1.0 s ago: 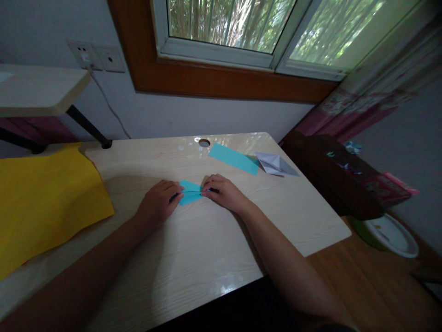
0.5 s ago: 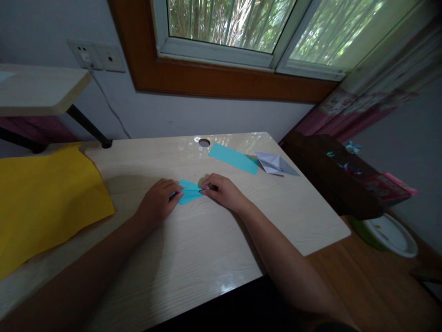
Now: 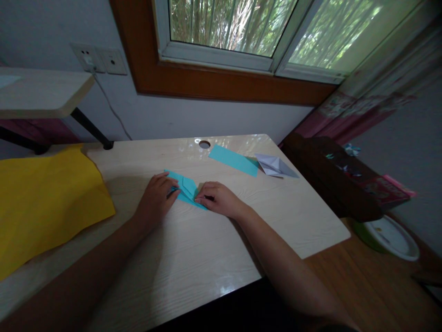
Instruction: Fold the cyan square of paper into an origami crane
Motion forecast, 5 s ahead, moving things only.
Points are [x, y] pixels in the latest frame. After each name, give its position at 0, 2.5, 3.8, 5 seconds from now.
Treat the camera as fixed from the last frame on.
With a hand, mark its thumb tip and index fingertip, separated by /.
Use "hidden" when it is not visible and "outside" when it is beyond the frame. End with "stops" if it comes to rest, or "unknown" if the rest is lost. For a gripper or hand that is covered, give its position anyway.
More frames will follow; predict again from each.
folded cyan origami paper: [186, 190] [187, 193] [174, 198] [184, 202]
left hand: [179, 191]/[179, 188] [122, 218]/[131, 210] [165, 217]/[173, 199] [173, 206]/[184, 193]
right hand: [197, 201]/[196, 204] [193, 203]/[190, 202] [175, 197]/[175, 198] [189, 197]/[183, 189]

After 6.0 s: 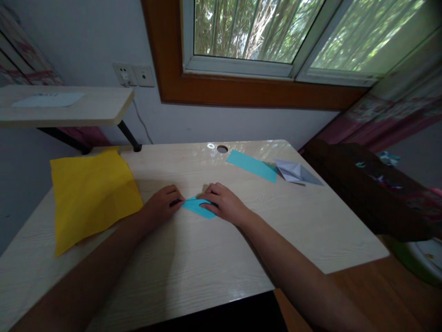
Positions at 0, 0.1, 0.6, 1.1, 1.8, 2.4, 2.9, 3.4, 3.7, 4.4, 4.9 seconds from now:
left hand: [182, 202]/[184, 203] [182, 201]/[184, 203] [184, 201]/[188, 203] [186, 203]/[188, 203] [188, 206]/[190, 204] [189, 207]/[189, 207] [188, 208]/[189, 210] [185, 208]/[192, 209] [184, 208]/[191, 208] [184, 207]/[194, 206] [185, 208]/[190, 207]
right hand: [202, 206]/[196, 199] [202, 206]/[195, 199] [199, 209]/[190, 201] [205, 210]/[196, 201] [207, 205]/[204, 202] [205, 210]/[202, 203] [204, 214]/[198, 206] [204, 214]/[195, 206] [204, 213]/[195, 207] [207, 212]/[198, 205] [210, 211]/[201, 205]

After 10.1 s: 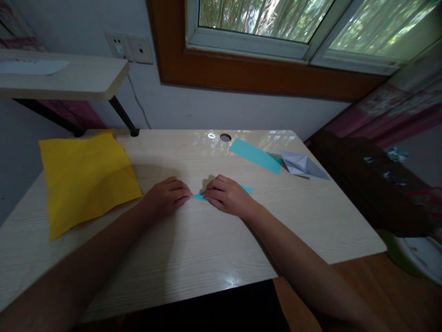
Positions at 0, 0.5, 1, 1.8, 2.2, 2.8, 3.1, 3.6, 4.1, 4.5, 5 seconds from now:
folded cyan origami paper: [202, 197] [202, 196] [203, 196] [206, 193] [208, 192] [211, 177] [210, 178] [205, 182] stops
left hand: [189, 198]/[192, 198] [190, 202]/[194, 198] [191, 202]/[197, 195] [192, 200]/[198, 196] [195, 201]/[202, 195] [196, 207]/[206, 199] [197, 210]/[207, 201] [198, 215]/[211, 205] unknown
right hand: [207, 199]/[202, 196] [207, 198]/[202, 195] [207, 198]/[203, 196] [212, 198]/[204, 193] [212, 197]/[205, 192] [214, 190]/[208, 186] [215, 188]/[208, 182] [212, 193]/[204, 188] [212, 191]/[209, 182] [211, 192]/[210, 184] [213, 203]/[209, 189]

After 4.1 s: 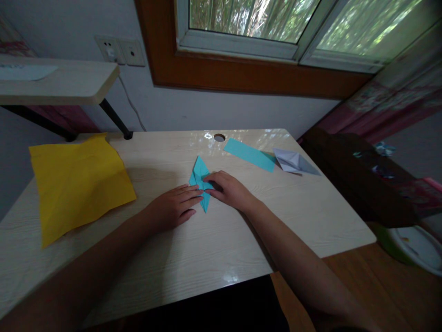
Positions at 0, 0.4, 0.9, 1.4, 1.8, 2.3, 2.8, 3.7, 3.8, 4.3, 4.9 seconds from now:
right hand: [207, 192]/[204, 182] [206, 192]/[205, 184] [208, 203]/[204, 189] [208, 208]/[204, 190] [208, 203]/[204, 190] [209, 203]/[203, 190] [209, 204]/[204, 190] [207, 201]/[203, 192] [207, 200]/[202, 191] [206, 206]/[199, 198] [203, 207]/[195, 197]

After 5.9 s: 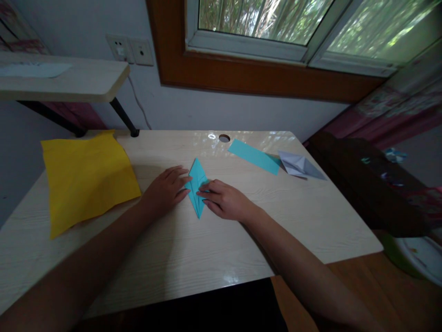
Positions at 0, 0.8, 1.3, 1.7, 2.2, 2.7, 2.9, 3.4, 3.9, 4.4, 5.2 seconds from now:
folded cyan origami paper: [198, 187] [205, 193] [207, 196] [207, 197] [207, 197] [206, 197] [207, 197] [210, 197] [212, 190] [206, 199] [209, 198]
left hand: [188, 191]/[193, 180] [195, 210]/[204, 201] [196, 213]/[205, 204] [196, 213]/[205, 207] [196, 211]/[206, 208] [196, 213]/[203, 208] [192, 216]/[201, 210] [191, 220]/[201, 217] [194, 206]/[195, 203] [193, 206]/[197, 203] [188, 209]/[196, 208]
right hand: [206, 204]/[195, 197] [210, 200]/[208, 189] [210, 199]/[213, 195] [209, 193]/[212, 195] [209, 193]/[212, 194] [208, 193]/[212, 194] [208, 193]/[212, 194] [214, 192]/[219, 194] [218, 187]/[222, 190] [207, 199]/[204, 197] [209, 197]/[208, 199]

